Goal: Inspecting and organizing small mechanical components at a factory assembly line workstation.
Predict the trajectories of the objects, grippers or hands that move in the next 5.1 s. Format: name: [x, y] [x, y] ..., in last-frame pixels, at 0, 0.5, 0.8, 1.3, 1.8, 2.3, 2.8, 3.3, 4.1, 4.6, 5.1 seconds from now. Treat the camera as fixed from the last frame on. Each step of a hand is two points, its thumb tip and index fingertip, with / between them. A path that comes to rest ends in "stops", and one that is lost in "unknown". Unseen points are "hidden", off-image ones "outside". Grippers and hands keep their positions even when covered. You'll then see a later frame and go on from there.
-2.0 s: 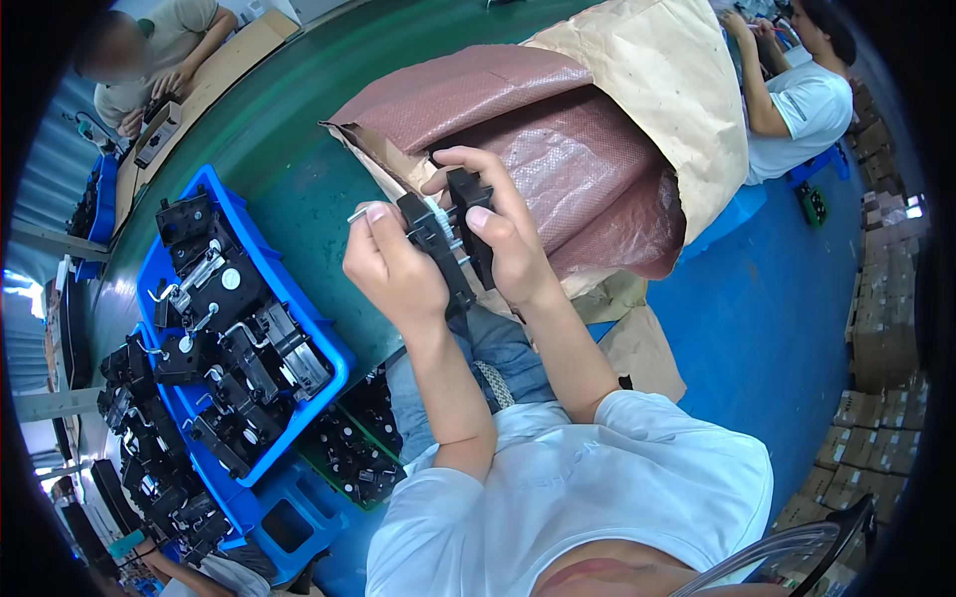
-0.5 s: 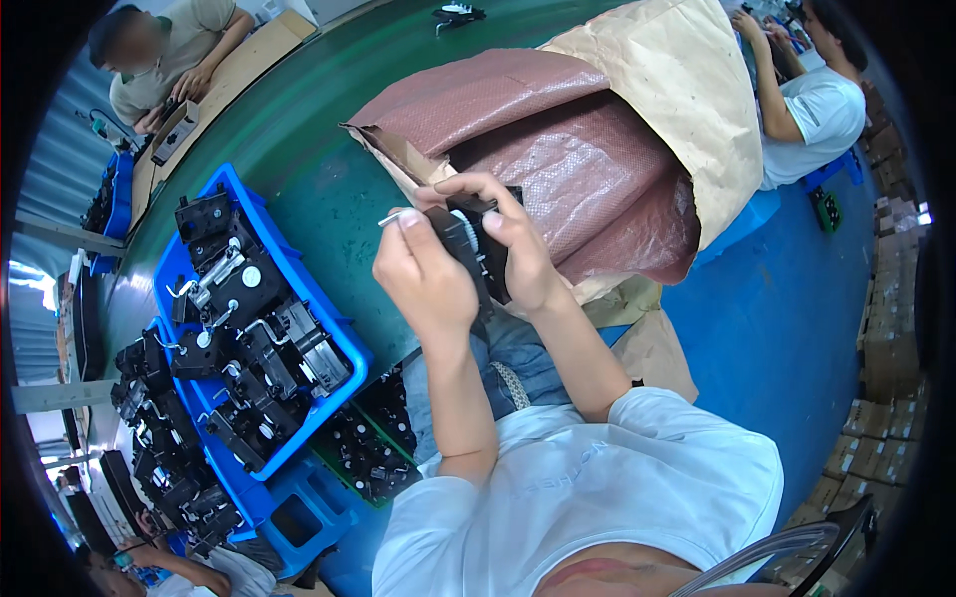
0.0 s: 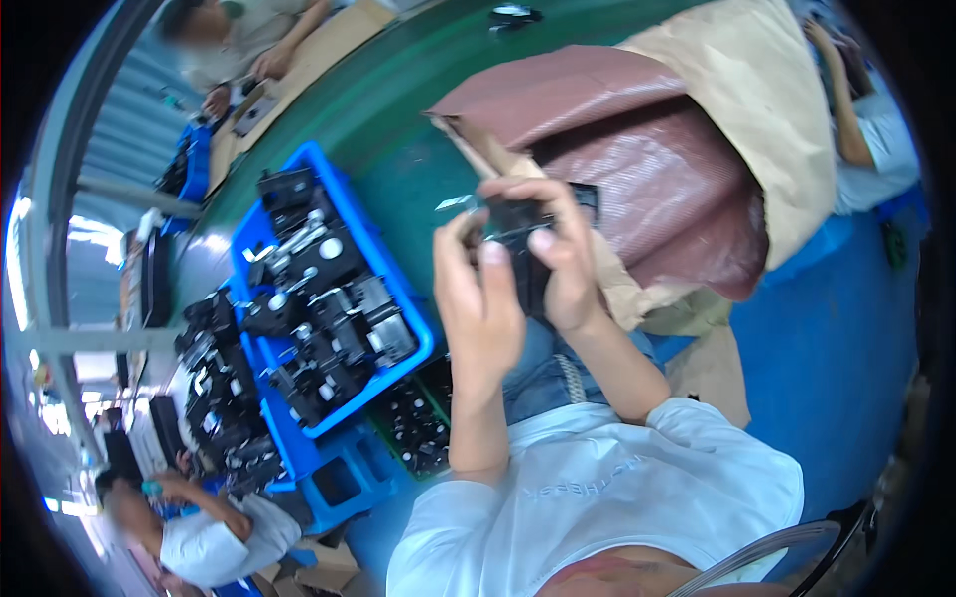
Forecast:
black gear mechanism with metal crank: [505, 246] [224, 283] [224, 232] [250, 234] hidden hidden hidden [249, 237] stops
black plastic cover plate: [529, 243] [240, 271] [233, 227] [255, 231] hidden hidden hidden [245, 233] stops
black gear mechanism with metal crank: [514, 16] [514, 16] [514, 16] [514, 16] [514, 16] [480, 9] hidden [488, 274] [505, 264] [509, 259] [515, 257]
black plastic cover plate: [583, 204] [583, 204] [583, 204] [583, 204] [583, 204] [633, 166] [631, 153] [533, 230] [540, 236] stops
left hand: [497, 250]/[482, 223] [262, 303]/[233, 294] [230, 255]/[218, 234] [233, 232]/[239, 207] [389, 89]/[371, 98] [373, 48]/[362, 65] [391, 26]/[391, 61] [397, 219]/[429, 223] [423, 207]/[452, 218] [437, 198]/[465, 211] [454, 202]/[480, 225]
right hand: [540, 242]/[503, 191] [501, 317]/[424, 247] [530, 286]/[487, 268] [668, 202]/[650, 179] [592, 233]/[579, 171] [632, 194]/[637, 164] [617, 165]/[636, 137] [538, 223]/[503, 176] [538, 223]/[502, 178] stops

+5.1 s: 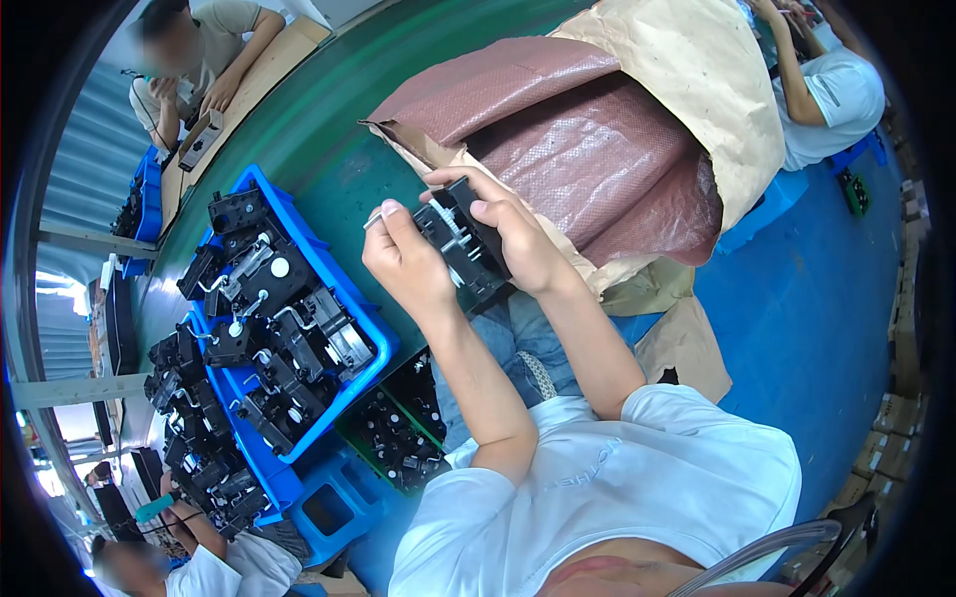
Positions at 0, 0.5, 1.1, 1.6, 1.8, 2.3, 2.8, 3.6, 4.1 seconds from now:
black gear mechanism with metal crank: [453, 251] [454, 264] [298, 200] [238, 217] stops
black plastic cover plate: [481, 227] [472, 247] [304, 181] [238, 211] stops
black gear mechanism with metal crank: hidden outside outside outside outside [484, 5] [395, 33] [386, 223] [365, 227]
left hand: [387, 207]/[416, 226] [396, 211]/[420, 224] [285, 311]/[272, 292] [430, 238]/[430, 228] [460, 205]/[460, 197] [479, 214]/[475, 201] [453, 205]/[415, 176] [402, 224]/[401, 188] [388, 236]/[386, 198]
right hand: [474, 212]/[430, 182] [465, 233]/[420, 192] [288, 221]/[265, 157] [249, 159]/[235, 143] [380, 16]/outside [498, 12]/[457, 1] [412, 33]/[381, 5] [477, 157]/[492, 139] [550, 175]/[564, 132]

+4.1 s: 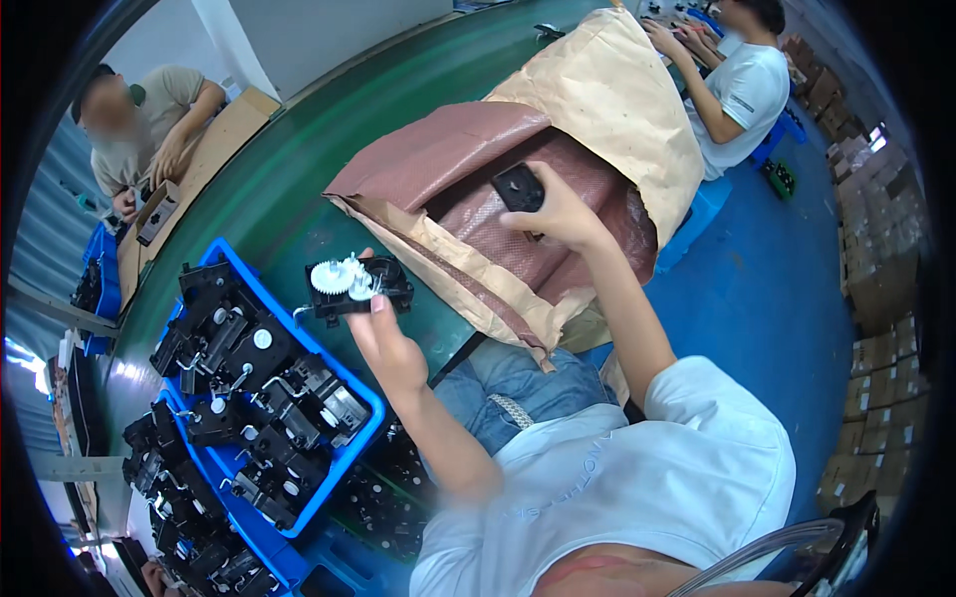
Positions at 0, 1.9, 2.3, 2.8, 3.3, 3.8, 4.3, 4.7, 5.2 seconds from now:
black gear mechanism with metal crank: [358, 285] [420, 274] [421, 272] [405, 279] [224, 413] hidden hidden hidden hidden
black plastic cover plate: [518, 191] [443, 254] [442, 258] [424, 266] [237, 411] hidden hidden hidden hidden
brown paper sack with reddish woven lining: [530, 187] [530, 187] [530, 187] [530, 187] [530, 187] [528, 204] [562, 217] [706, 213] [588, 300]
left hand: [372, 296]/[364, 261] [429, 291]/[408, 276] [439, 291]/[418, 279] [451, 300]/[418, 279] [252, 399]/[226, 420] [385, 300]/[333, 294] [426, 236]/[372, 216] [600, 231]/[591, 185] [552, 259]/[555, 244]
right hand: [502, 228]/[508, 188] [452, 237]/[412, 214] [444, 238]/[409, 221] [451, 259]/[406, 218] [583, 186]/[596, 145] [690, 180]/[706, 200] [729, 146]/[712, 141] [829, 220]/[820, 209] [652, 317]/[653, 304]

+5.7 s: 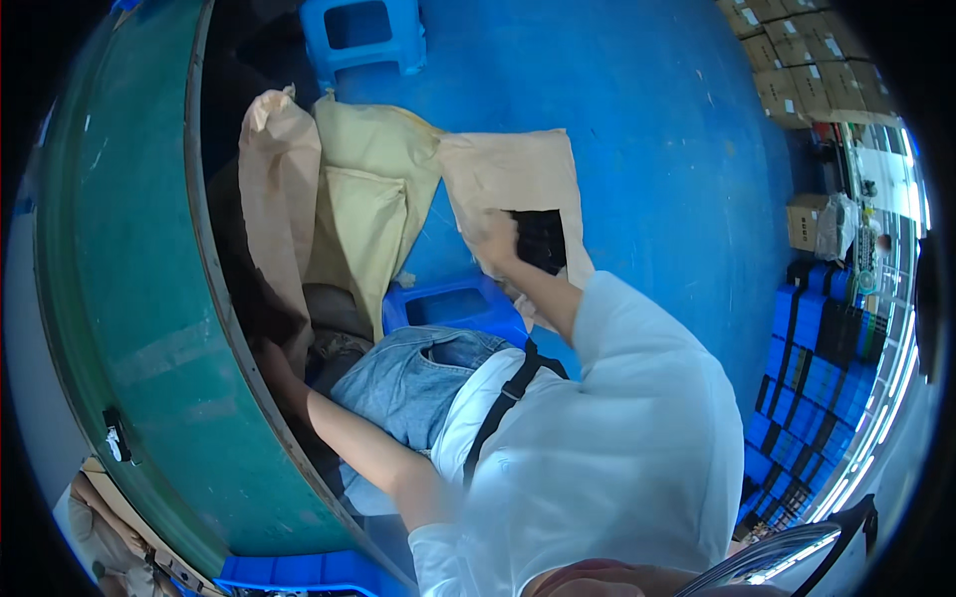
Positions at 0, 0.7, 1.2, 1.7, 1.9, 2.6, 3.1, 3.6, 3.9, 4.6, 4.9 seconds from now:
brown paper sack with reddish woven lining: [281, 224] [372, 499] stops
black gear mechanism with metal crank: [117, 434] [117, 434] [154, 442] [146, 529] [178, 586] outside outside outside outside stops
brown paper sack of black parts: [515, 209] [526, 201] [563, 202] [574, 148] [587, 88] [185, 376] [163, 365] [169, 313] [188, 268] [181, 465] [169, 481]
left hand: [274, 334]/[263, 328] [161, 458]/[148, 445] [173, 448]/[145, 448] [162, 533]/[150, 537] [202, 594]/[172, 587] outside outside outside [165, 509]/[140, 504] [196, 451]/[199, 453] [201, 464]/[202, 461]
right hand: [486, 227]/[496, 205] [486, 249]/[486, 242] [589, 181]/[590, 192] [663, 82]/[650, 94] outside unknown

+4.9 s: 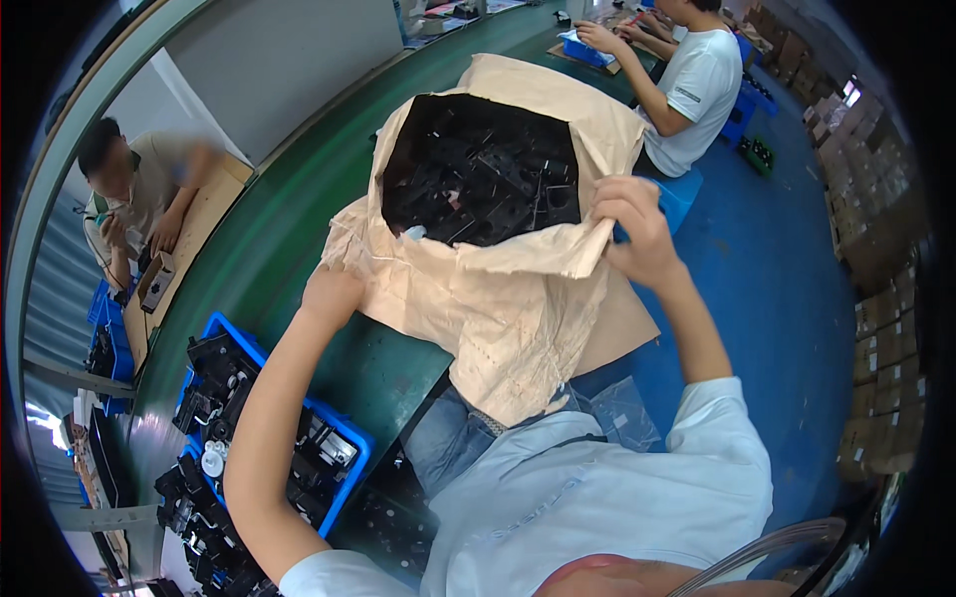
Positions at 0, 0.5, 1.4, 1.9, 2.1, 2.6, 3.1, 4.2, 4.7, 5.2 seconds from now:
brown paper sack of black parts: [493, 224] [508, 225] [460, 247] [479, 229] [480, 229] [495, 230] [505, 218] [468, 237] [459, 267] [459, 267]
black gear mechanism with metal crank: [484, 65] [484, 65] [484, 65] [484, 65] [484, 65] [484, 65] [484, 65] [247, 304] [295, 228] [326, 265]
left hand: [347, 282]/[343, 284] [482, 280]/[471, 252] [557, 128]/[570, 115] [656, 326]/[655, 318] [624, 349]/[623, 341] [481, 234]/[481, 226] [394, 252]/[392, 244] [240, 320]/[233, 312] [275, 278]/[271, 273] [286, 170]/[290, 171]
right hand: [597, 231]/[594, 218] [562, 177]/[540, 162] [545, 285]/[543, 251] [664, 278]/[654, 262] [676, 272]/[676, 238] [606, 279]/[602, 249] [612, 265]/[605, 233] [586, 229]/[559, 230] [525, 222]/[472, 218] [522, 206]/[479, 199]

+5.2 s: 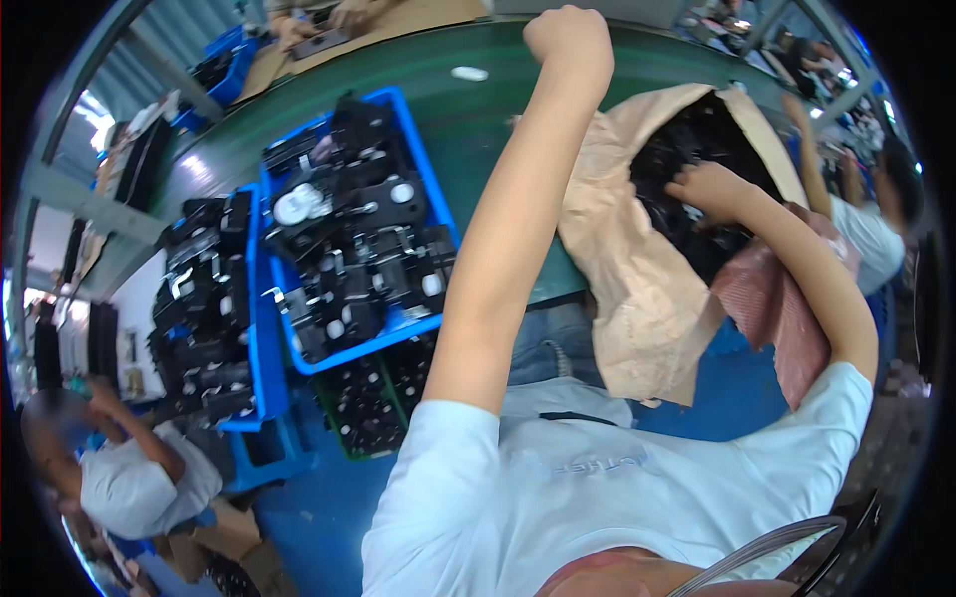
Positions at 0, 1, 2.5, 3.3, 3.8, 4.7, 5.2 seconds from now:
black gear mechanism with metal crank: [494, 105] [575, 254] [652, 289] [661, 298] [675, 306] [668, 312] [701, 321]
black plastic cover plate: hidden [653, 294] [642, 287] [648, 295] [655, 299] [655, 299] [664, 325]
left hand: [573, 36]/[569, 40] [492, 203]/[514, 209] [571, 218]/[584, 222] [577, 224]/[589, 227] [588, 238]/[594, 239] [625, 341]/[616, 278] [619, 344]/[644, 287]
right hand: [703, 223]/[678, 190] [625, 326]/[660, 257] [633, 330]/[650, 273] [638, 334]/[660, 277] [662, 333]/[660, 278] [716, 312]/[689, 237] [713, 291]/[674, 257]

